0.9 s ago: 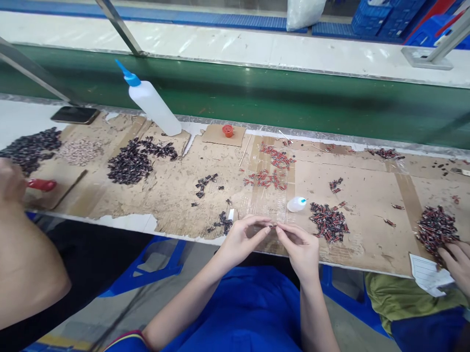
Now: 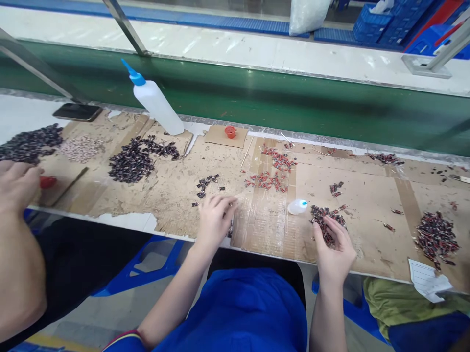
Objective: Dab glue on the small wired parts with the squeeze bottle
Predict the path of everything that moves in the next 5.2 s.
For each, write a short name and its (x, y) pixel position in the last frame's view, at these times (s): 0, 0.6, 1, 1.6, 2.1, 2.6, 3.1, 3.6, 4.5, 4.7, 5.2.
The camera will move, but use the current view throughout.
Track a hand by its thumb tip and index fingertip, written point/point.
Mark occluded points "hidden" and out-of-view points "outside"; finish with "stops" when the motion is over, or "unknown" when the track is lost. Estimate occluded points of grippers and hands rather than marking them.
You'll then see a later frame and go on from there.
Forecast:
small glue squeeze bottle with blue tip: (297, 207) (306, 215) (308, 225) (299, 225) (301, 226) (306, 224) (302, 213) stops
small black plastic part: hidden (263, 218) (270, 224) (271, 222) (271, 222) (271, 222) (271, 222) (271, 222) (272, 222) (272, 224) (271, 228)
left hand: (238, 206)/(239, 204) (259, 218)/(263, 217) (266, 225)/(270, 220) (266, 222)/(269, 222) (265, 221)/(268, 222) (266, 223)/(267, 222) (243, 181)/(247, 180) (268, 207)/(274, 213) (267, 222)/(272, 222) (269, 226)/(275, 226) (269, 230)/(273, 231)
right hand: (316, 225)/(320, 219) (296, 221)/(304, 216) (313, 220)/(306, 221) (295, 219)/(294, 225) (298, 219)/(298, 226) (307, 219)/(306, 223) (292, 214)/(310, 209) (278, 234)/(283, 226) (277, 228)/(274, 229) (276, 228)/(272, 229) (273, 230)/(270, 234)

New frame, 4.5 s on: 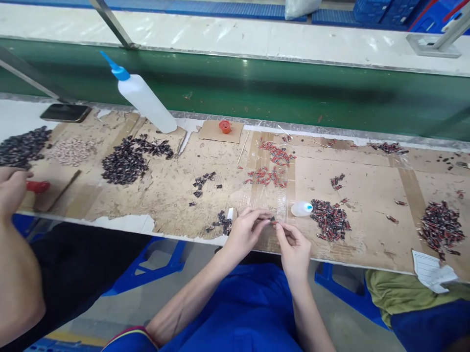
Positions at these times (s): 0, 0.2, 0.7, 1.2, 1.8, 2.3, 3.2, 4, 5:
small glue squeeze bottle with blue tip: (301, 209) (301, 209) (301, 209) (301, 209) (301, 209) (301, 209) (296, 217) (295, 217) (289, 207)
small black plastic part: (272, 219) (271, 221) (271, 225) (272, 229) (280, 229) hidden hidden hidden hidden
left hand: (266, 219)/(271, 218) (268, 223)/(274, 223) (269, 227)/(273, 228) (270, 231)/(274, 230) (275, 232)/(280, 228) (218, 184)/(223, 187) (261, 217)/(266, 210) (259, 216)/(264, 210) (242, 182)/(246, 182)
right hand: (277, 225)/(273, 226) (275, 225)/(272, 226) (273, 227)/(270, 231) (273, 231)/(272, 232) (282, 231)/(279, 231) (305, 218)/(320, 209) (295, 211)/(295, 215) (292, 212)/(292, 218) (279, 210)/(301, 213)

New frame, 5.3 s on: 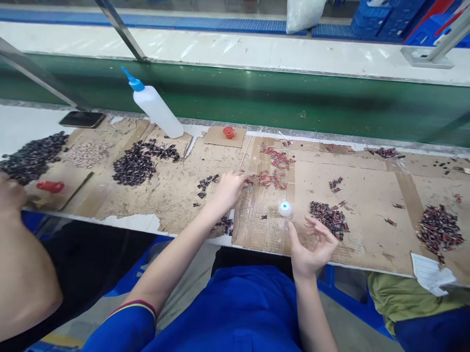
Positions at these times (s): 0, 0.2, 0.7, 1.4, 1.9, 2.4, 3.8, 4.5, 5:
small glue squeeze bottle with blue tip: (285, 208) (285, 208) (285, 208) (285, 208) (285, 208) (285, 208) (284, 207) (307, 223) (294, 222)
small black plastic part: (264, 217) (264, 217) (269, 224) (269, 227) (272, 230) (276, 228) hidden hidden hidden
left hand: (247, 184)/(251, 186) (243, 186)/(248, 190) (268, 225)/(271, 226) (266, 226)/(272, 227) (270, 230)/(272, 229) (271, 231)/(276, 229) (196, 203)/(205, 203) (262, 222)/(265, 216) (261, 218)/(266, 219)
right hand: (286, 223)/(311, 226) (278, 233)/(288, 234) (277, 229)/(275, 227) (273, 229)/(270, 227) (274, 232)/(271, 229) (277, 234)/(271, 225) (279, 212)/(287, 206) (305, 221)/(303, 219) (288, 219)/(290, 224)

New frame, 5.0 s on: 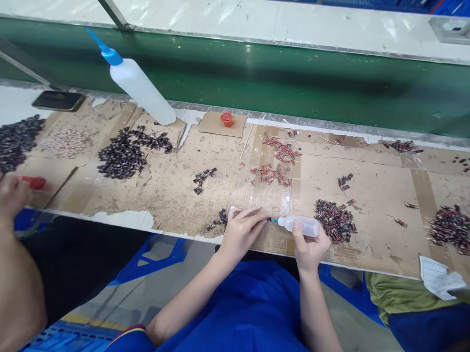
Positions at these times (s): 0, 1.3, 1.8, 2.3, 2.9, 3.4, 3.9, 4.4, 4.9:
small glue squeeze bottle with blue tip: (300, 225) (309, 216) (297, 208) stops
small black plastic part: (269, 219) (268, 218) (267, 218) (271, 224) (272, 221) (273, 228) (277, 228) (278, 232) hidden
left hand: (263, 218)/(268, 219) (265, 220)/(267, 216) (248, 181)/(251, 186) (272, 225)/(273, 227) (268, 221)/(273, 222) (270, 228)/(277, 231) (274, 232)/(279, 230) (278, 237)/(280, 235) (221, 207)/(224, 210)
right hand: (293, 221)/(294, 224) (302, 219)/(312, 218) (288, 211)/(308, 204) (277, 233)/(274, 229) (279, 228)/(277, 224) (276, 231)/(275, 229) (278, 234)/(277, 230) (282, 238)/(277, 232) (306, 220)/(317, 209)

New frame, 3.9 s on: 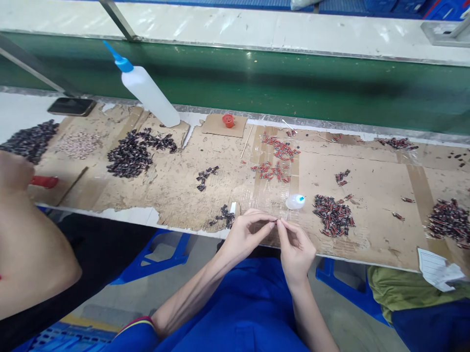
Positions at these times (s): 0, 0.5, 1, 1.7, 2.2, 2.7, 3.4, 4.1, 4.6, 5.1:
small glue squeeze bottle with blue tip: (295, 201) (295, 201) (295, 201) (321, 217) (300, 219) (299, 218) (300, 218) (296, 201) (294, 197) (294, 197)
small red wired piece: hidden hidden hidden hidden hidden hidden hidden hidden (275, 202) (278, 218)
left hand: (274, 224)/(278, 222) (278, 229)/(280, 228) (223, 203)/(226, 206) (269, 216)/(273, 214) (266, 215)/(270, 213) (266, 215)/(269, 215) (265, 215)/(269, 215) (261, 175)/(263, 177) (271, 196)/(272, 202) (269, 215)/(273, 212)
right hand: (278, 227)/(277, 223) (282, 230)/(276, 224) (305, 212)/(315, 202) (316, 216)/(318, 211) (293, 214)/(295, 215) (292, 213)/(293, 216) (296, 212)/(296, 216) (287, 202)/(306, 207) (283, 221)/(290, 214) (282, 220)/(279, 219)

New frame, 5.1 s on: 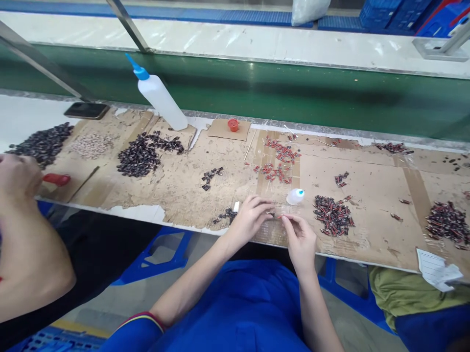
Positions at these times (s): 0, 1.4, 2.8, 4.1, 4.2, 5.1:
small glue squeeze bottle with blue tip: (295, 197) (295, 197) (299, 200) (292, 210) stops
left hand: (271, 214)/(275, 211) (272, 221)/(275, 220) (236, 205)/(249, 206) (262, 208)/(265, 199) (262, 208)/(265, 200) (261, 208)/(263, 204)
right hand: (283, 218)/(281, 218) (277, 221)/(275, 218) (289, 205)/(300, 198) (287, 207)/(289, 211) (286, 206)/(288, 212) (291, 203)/(291, 209)

